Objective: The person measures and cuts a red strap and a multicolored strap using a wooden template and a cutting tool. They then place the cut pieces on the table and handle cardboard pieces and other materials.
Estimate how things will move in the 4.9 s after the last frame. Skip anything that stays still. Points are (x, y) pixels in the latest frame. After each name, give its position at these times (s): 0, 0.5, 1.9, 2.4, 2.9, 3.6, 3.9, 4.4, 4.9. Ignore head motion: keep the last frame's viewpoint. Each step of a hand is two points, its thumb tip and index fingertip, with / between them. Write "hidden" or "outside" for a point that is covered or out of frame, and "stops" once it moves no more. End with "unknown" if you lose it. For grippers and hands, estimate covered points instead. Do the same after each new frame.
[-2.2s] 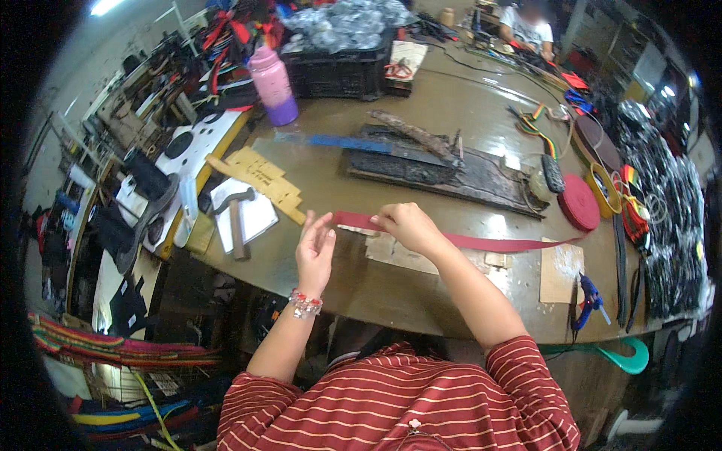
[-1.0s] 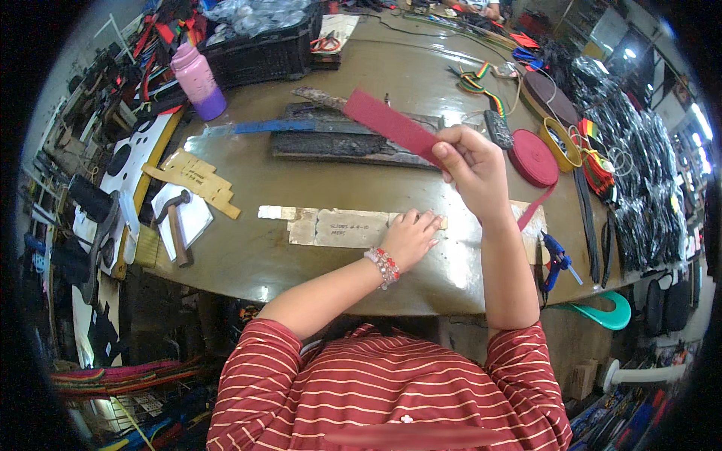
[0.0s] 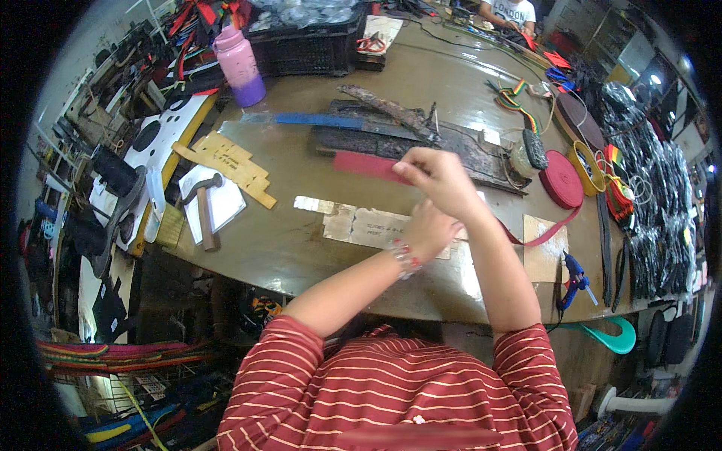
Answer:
long red webbing strap: (395, 170) (409, 218) (412, 223) (412, 221) (410, 223) (410, 223) (406, 220) stops
left hand: (461, 227)/(455, 212) (333, 232)/(324, 206) (342, 209)/(319, 211) (340, 210)/(319, 209) stops
right hand: (396, 170)/(404, 170) (337, 206)/(349, 208) (476, 231)/(482, 229) (476, 226)/(474, 227) (474, 232)/(476, 230) (485, 248)/(491, 236) (459, 239)/(463, 222) (458, 229)/(468, 223) (459, 233)/(474, 231)

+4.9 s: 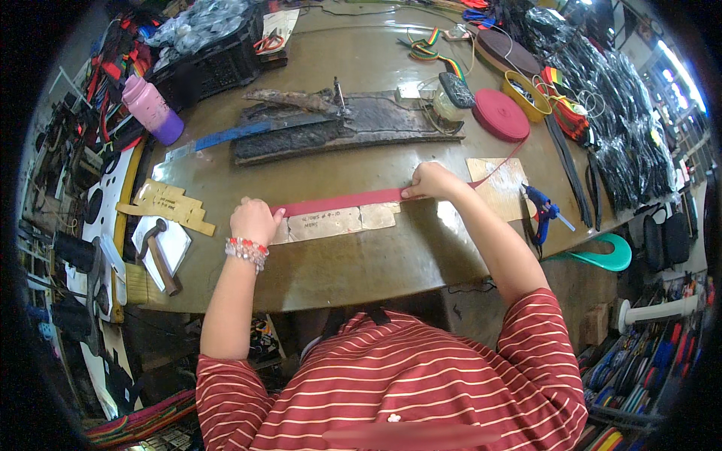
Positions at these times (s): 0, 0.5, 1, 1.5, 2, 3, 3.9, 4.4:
long red webbing strap: (344, 201) (343, 201) (344, 201) (343, 201) (349, 110) (354, 113) (432, 173) (447, 166)
cut red strap piece: hidden hidden hidden hidden hidden hidden (389, 149) (376, 161)
left hand: (279, 209)/(260, 214) (396, 207)/(406, 195) (401, 204)/(413, 193) (403, 203)/(412, 193) (346, 101)/(341, 110) (339, 98)/(332, 101) (398, 128)/(390, 117) (364, 114)/(358, 114)
right hand: (404, 198)/(420, 192) (420, 198)/(430, 189) (432, 195)/(442, 194) (432, 197)/(442, 195) (356, 111)/(363, 111) (358, 109)/(366, 114) (422, 142)/(410, 131) (363, 140)/(362, 136)

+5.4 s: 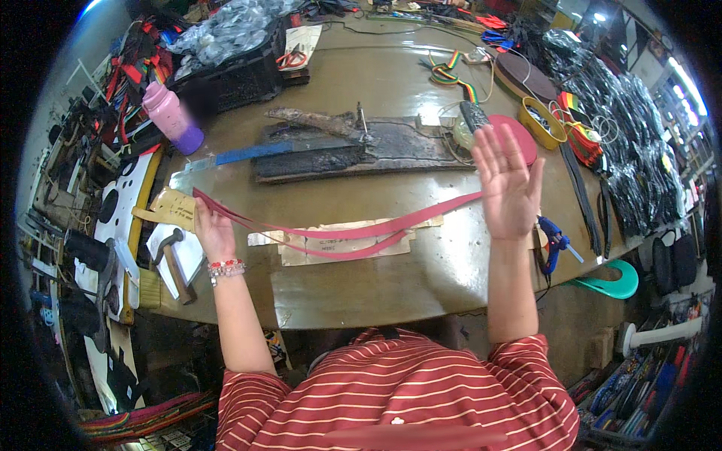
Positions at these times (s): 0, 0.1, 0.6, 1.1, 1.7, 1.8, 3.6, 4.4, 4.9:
long red webbing strap: (378, 229) (377, 229) (392, 219) (392, 219) (392, 219) (392, 219) (318, 209) (352, 158) (368, 128)
cut red strap piece: (310, 250) (309, 255) (327, 260) (327, 260) (327, 260) (327, 260) (276, 210) (244, 191) (224, 225)
left hand: (197, 202)/(202, 197) (209, 201)/(214, 200) (326, 217)/(311, 208) (428, 264)/(421, 265) (357, 256)/(361, 259) (348, 253)/(353, 260) (201, 199)/(205, 200) (336, 151)/(331, 153) (347, 124)/(338, 130)
right hand: (542, 157)/(504, 127) (537, 172)/(490, 141) (523, 204)/(479, 162) (537, 240)/(491, 177) (467, 237)/(461, 224) (465, 237)/(460, 224) (334, 229)/(349, 235) (366, 165)/(375, 167) (387, 121)/(398, 126)

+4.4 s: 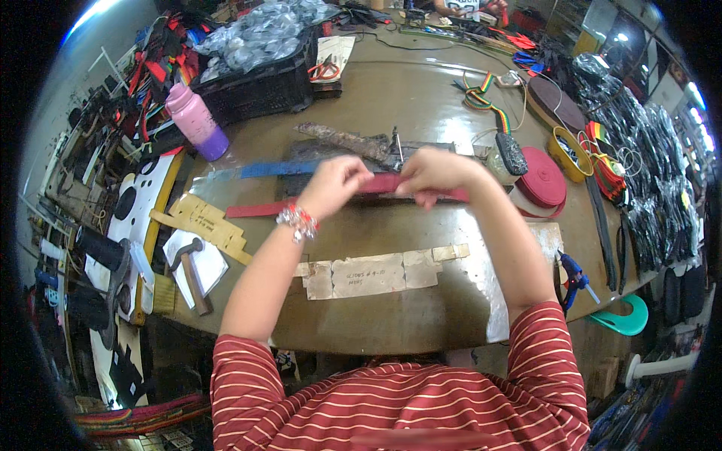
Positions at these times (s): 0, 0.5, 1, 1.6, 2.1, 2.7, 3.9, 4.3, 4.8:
long red webbing strap: (384, 183) (399, 150) (408, 155) (430, 234) (476, 241) stops
cut red strap piece: (271, 209) (247, 239) (261, 225) (289, 192) (298, 180) stops
yellow stepped template: (203, 223) (203, 223) (203, 223) (203, 223) (203, 223) (208, 210) (222, 206) stops
left hand: (369, 177)/(363, 177) (379, 146)/(370, 151) (379, 146)/(368, 149) (375, 103)/(353, 89) (202, 268)/(187, 252) (241, 216)/(223, 208) (219, 221)/(211, 216) stops
right hand: (399, 194)/(408, 196) (421, 146)/(431, 152) (415, 156)/(425, 160) (432, 233)/(436, 235) (425, 233)/(429, 235) stops

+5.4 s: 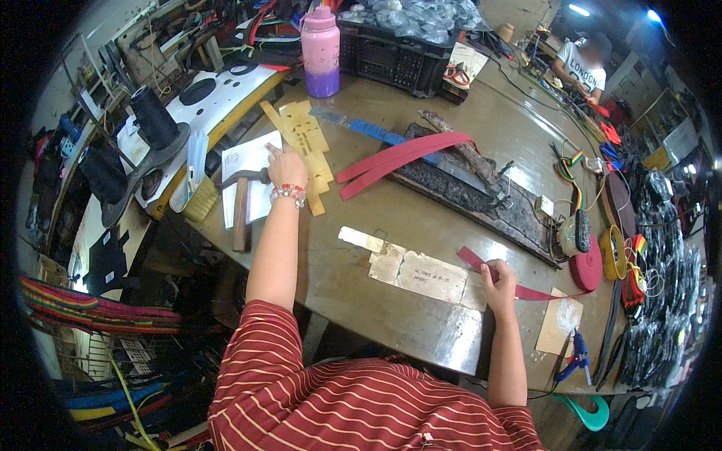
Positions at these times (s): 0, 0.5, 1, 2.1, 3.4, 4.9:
long red webbing strap: (520, 292) (520, 292) (522, 292) (520, 292) (521, 292) (468, 280)
left hand: (290, 155)/(282, 150) (291, 157)/(283, 149) (291, 156)/(282, 148) (293, 159)/(282, 147) (291, 158)/(282, 146) (394, 293)/(402, 277)
right hand: (483, 265)/(487, 269) (483, 267)/(488, 270) (485, 268)/(490, 270) (483, 267)/(487, 269) (483, 265)/(487, 268) (404, 262)/(409, 263)

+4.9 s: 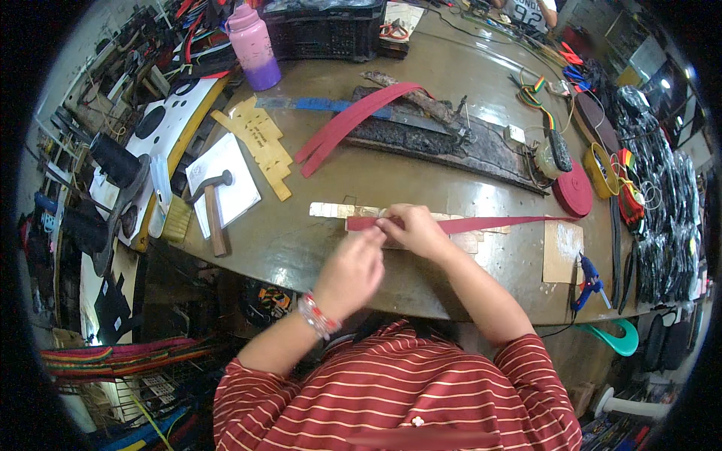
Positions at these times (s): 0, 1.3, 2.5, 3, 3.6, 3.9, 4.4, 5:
long red webbing strap: (451, 225) (434, 230) (458, 118) (458, 124) (494, 174) (499, 227) (540, 239) (437, 197)
short red strap piece: hidden hidden hidden hidden (470, 164) (476, 193) (472, 197) (421, 193)
left hand: (377, 255)/(381, 237) (371, 241)/(368, 233) (454, 112)/(444, 111) (451, 118)/(441, 117) (483, 139)/(480, 135) (493, 162)/(489, 155) (458, 129)/(450, 128) (412, 157)/(407, 138)
right hand: (381, 223)/(387, 223) (481, 238)/(491, 234) (464, 123)/(467, 127) (461, 128)/(465, 137) (501, 156)/(496, 150) (506, 176)/(494, 165) (460, 166)/(452, 181) (457, 206)/(463, 215)

